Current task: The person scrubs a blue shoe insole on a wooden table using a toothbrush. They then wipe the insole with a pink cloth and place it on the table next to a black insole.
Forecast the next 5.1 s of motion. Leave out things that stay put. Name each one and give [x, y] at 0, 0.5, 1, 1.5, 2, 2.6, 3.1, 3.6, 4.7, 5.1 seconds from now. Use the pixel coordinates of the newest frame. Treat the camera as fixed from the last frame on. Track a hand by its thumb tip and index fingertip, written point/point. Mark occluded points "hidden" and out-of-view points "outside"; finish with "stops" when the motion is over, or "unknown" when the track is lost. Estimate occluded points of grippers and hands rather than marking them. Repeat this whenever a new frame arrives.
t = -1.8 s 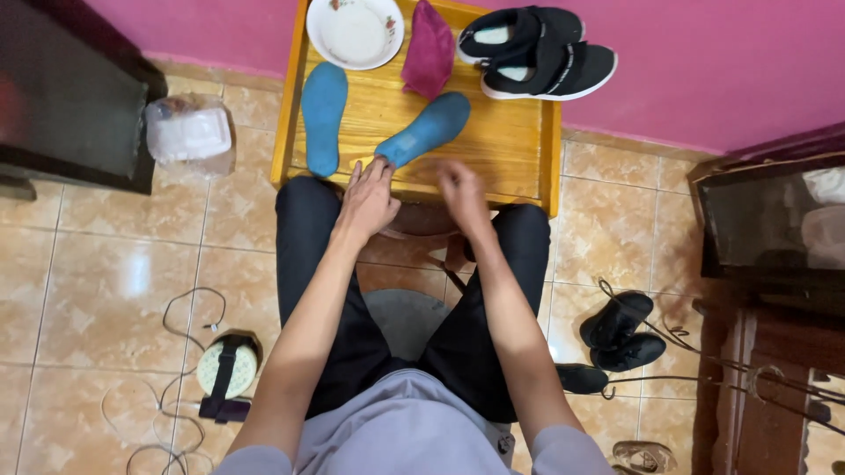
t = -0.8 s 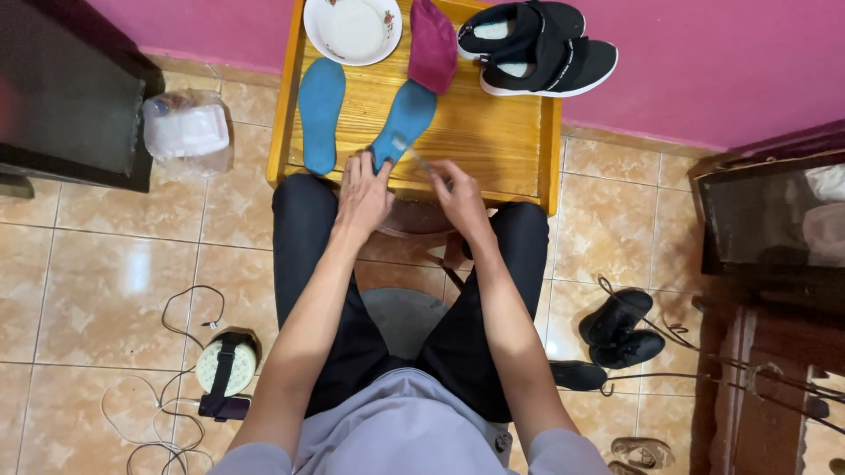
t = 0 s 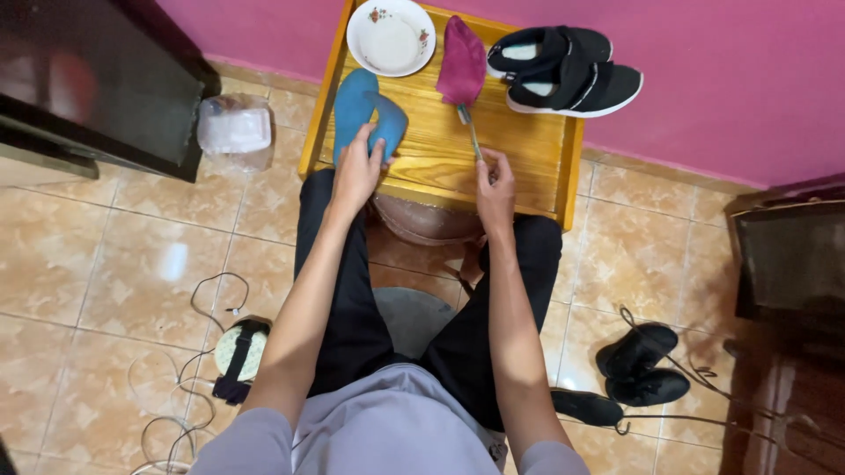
blue and black insole: [387, 129] [407, 127] [407, 130] [402, 125] [399, 131] [395, 125] stops
blue and black insole: [351, 113] [351, 113] [370, 117] [434, 138] [428, 138] [426, 133] [427, 130] [411, 125] [457, 137] [464, 148]
toothbrush: [474, 139] [465, 140] [464, 139] [475, 140] [444, 145] [466, 123] [410, 54] stops
pink cloth: [461, 63] [461, 63] [461, 63] [461, 63] [461, 63] [461, 63] [454, 35] [484, 76] [445, 160] [442, 160]
left hand: [382, 138]/[383, 128] [398, 160]/[383, 152] [352, 154]/[353, 134] [414, 168]/[409, 157] [402, 159]/[388, 130] [424, 201]/[421, 160] [426, 192]/[434, 171] [425, 169]/[427, 161] [415, 172]/[401, 161] [413, 176]/[408, 161]
right hand: [484, 163]/[481, 151] [478, 167]/[474, 156] [479, 166]/[474, 155] [485, 165]/[488, 155] [430, 182]/[448, 184] [451, 153]/[457, 150] [430, 56]/[427, 42] [472, 70]/[484, 61] [437, 185]/[430, 150] [432, 170]/[425, 146]

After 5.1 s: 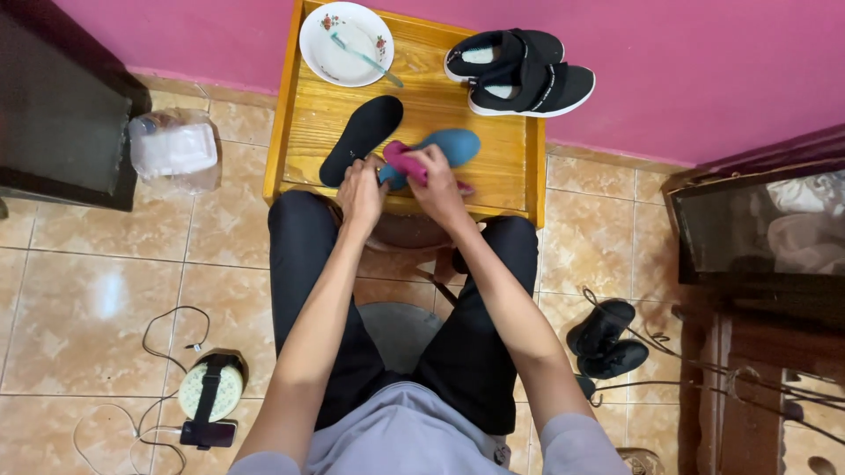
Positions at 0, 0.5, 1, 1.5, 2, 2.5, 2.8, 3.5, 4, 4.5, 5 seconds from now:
blue and black insole: [436, 152] [425, 166] [437, 158] [426, 165] [433, 159] [437, 156] [436, 156] [435, 161] [422, 162] [412, 163] [442, 161]
pink cloth: [412, 165] [447, 160] [415, 178] [440, 151] [486, 139] [505, 146] [411, 182] [476, 166] [449, 181] [450, 174] [419, 191]
left hand: [387, 185]/[381, 170] [390, 183]/[381, 170] [390, 185]/[382, 169] [392, 182]/[391, 169] [392, 181]/[399, 166] [400, 181]/[398, 167] [395, 186]/[392, 168] [492, 128]/[479, 139] [470, 147]/[475, 149] [450, 142]/[457, 140] [466, 132]/[472, 134]
right hand: [408, 178]/[399, 154] [458, 164]/[450, 144] [409, 190]/[401, 163] [441, 146]/[427, 139] [477, 135]/[469, 129] [503, 153]/[503, 132] [413, 193]/[405, 171] [445, 170]/[458, 139] [423, 187]/[429, 162] [422, 183]/[439, 146] [401, 203]/[390, 209]

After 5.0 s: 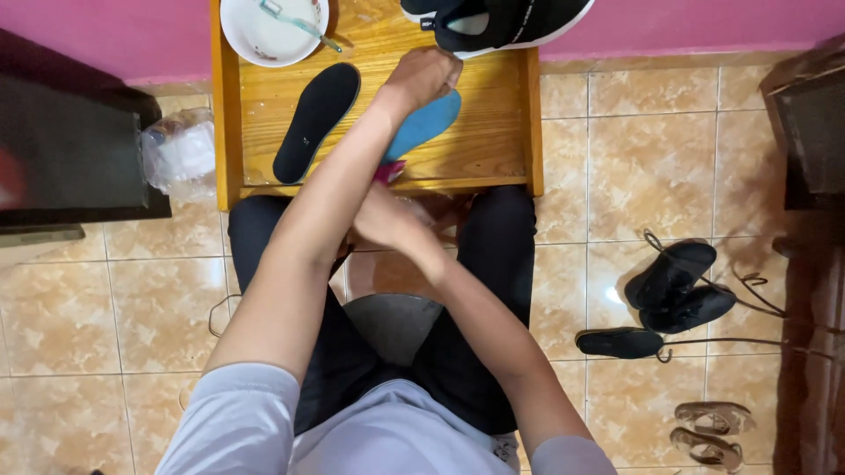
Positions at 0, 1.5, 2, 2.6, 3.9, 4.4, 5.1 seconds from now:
pink cloth: [388, 172] [429, 139] [366, 185] [385, 170] [393, 127] [459, 77] [458, 92]
left hand: [440, 84]/[447, 86] [454, 96]/[433, 80] [443, 106]/[447, 92] [442, 102]/[445, 93] [399, 188]/[380, 155] [401, 183]/[386, 147] [407, 184]/[397, 154]
right hand: [343, 202]/[337, 209] [401, 164]/[397, 121] [344, 187]/[337, 177] [355, 202]/[344, 198] [375, 140]/[398, 95] [469, 81]/[469, 51] [462, 95]/[452, 76]

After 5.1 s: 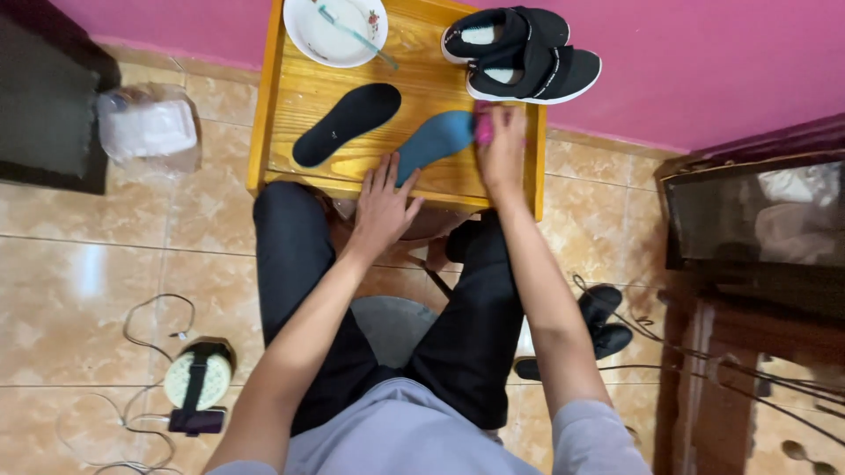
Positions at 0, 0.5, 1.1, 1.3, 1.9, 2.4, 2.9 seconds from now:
blue and black insole: [346, 124] [346, 124] [346, 124] [346, 124] [362, 117] [386, 125] [444, 148]
blue and black insole: [430, 142] [427, 142] [420, 125] [420, 105] [425, 111] stops
pink cloth: [485, 128] [480, 134] [501, 153] [516, 152] [517, 153] [518, 152] [543, 156]
left hand: [425, 198]/[419, 171] [422, 196]/[417, 170] [402, 174]/[400, 145] [396, 155]/[394, 130] [381, 149]/[377, 108] [384, 134]/[389, 117] [422, 184]/[430, 154]
right hand: [486, 131]/[483, 113] [480, 143]/[477, 121] [498, 156]/[509, 138] [518, 144]/[531, 137] [522, 142]/[534, 130] [520, 138]/[532, 136] [545, 142]/[555, 139]

